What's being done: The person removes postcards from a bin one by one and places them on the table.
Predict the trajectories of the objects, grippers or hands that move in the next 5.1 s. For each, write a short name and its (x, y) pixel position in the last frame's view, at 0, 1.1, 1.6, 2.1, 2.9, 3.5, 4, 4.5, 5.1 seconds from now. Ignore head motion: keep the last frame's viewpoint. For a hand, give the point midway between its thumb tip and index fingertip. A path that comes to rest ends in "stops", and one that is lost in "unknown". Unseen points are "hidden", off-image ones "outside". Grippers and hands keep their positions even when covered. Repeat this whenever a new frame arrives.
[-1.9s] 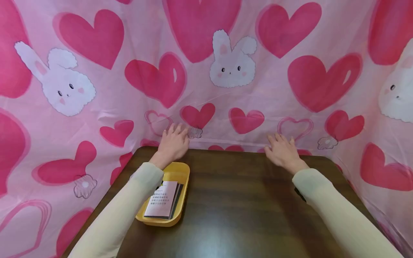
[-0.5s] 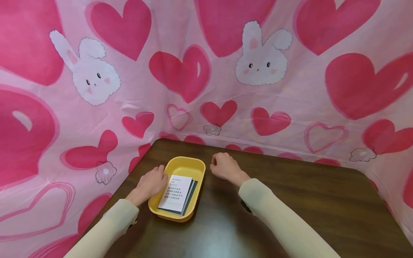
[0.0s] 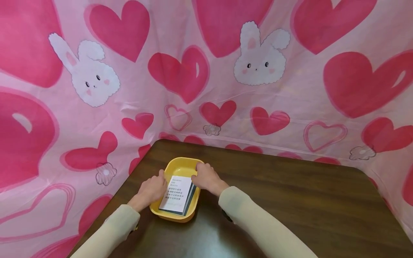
white postcard with black text: (176, 194) (176, 195) (175, 193) (175, 191) (177, 184) (193, 175) (209, 169) (224, 169) (227, 175)
right hand: (193, 176) (183, 190) (185, 188) (183, 186) (182, 184) (201, 173) (219, 169) (234, 169) (237, 175)

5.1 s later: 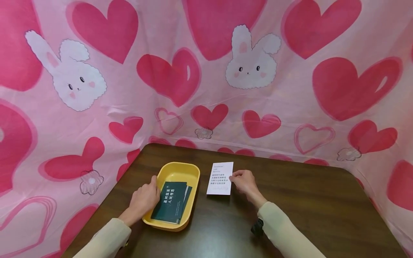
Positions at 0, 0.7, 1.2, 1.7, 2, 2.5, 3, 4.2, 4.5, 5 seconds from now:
right hand: (230, 179) (233, 182) (233, 186) (233, 187) (233, 187) (233, 187) (233, 188) (214, 172) (208, 167) (199, 166)

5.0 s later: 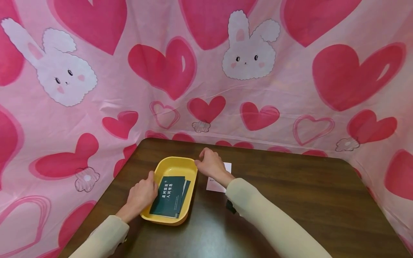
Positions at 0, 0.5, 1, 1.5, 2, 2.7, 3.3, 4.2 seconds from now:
right hand: (197, 161) (188, 168) (180, 179) (171, 187) (173, 189) (172, 192) (172, 192) (171, 188)

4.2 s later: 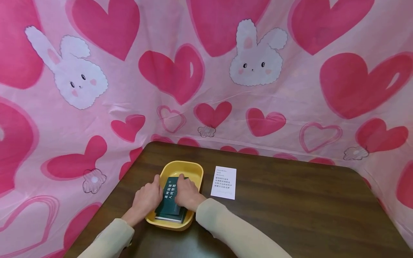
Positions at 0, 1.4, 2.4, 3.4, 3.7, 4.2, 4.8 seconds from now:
green postcard with two lines of small white text: (173, 196) (172, 190) (182, 183) (207, 172) (217, 172) (229, 177) (235, 182)
right hand: (176, 191) (177, 181) (188, 176) (219, 172) (228, 173) (241, 179) (247, 185)

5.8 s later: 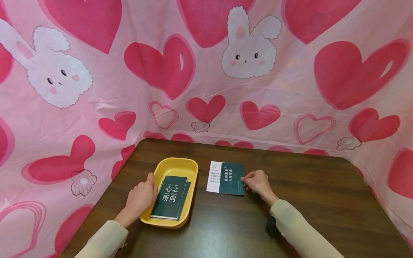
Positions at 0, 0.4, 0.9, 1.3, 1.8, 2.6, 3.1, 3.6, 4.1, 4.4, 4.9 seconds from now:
right hand: (243, 183) (244, 183) (244, 182) (245, 182) (244, 182) (239, 174) (223, 159) (206, 156) (190, 162) (180, 175) (175, 189)

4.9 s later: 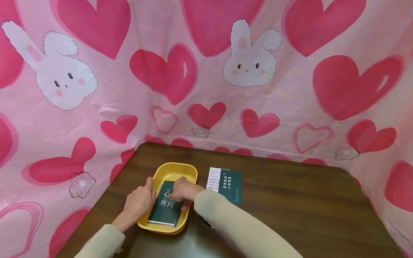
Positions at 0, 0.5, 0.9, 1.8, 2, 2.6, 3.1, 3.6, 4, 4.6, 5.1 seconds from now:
green postcard with four large white characters: (166, 201) (166, 203) (165, 202) (167, 203) (166, 202) (166, 199) (167, 199) (168, 198) (175, 195) (182, 187) (193, 182)
right hand: (174, 193) (172, 197) (170, 196) (172, 196) (172, 197) (176, 188) (174, 192) (174, 191) (179, 189) (188, 183) (202, 179)

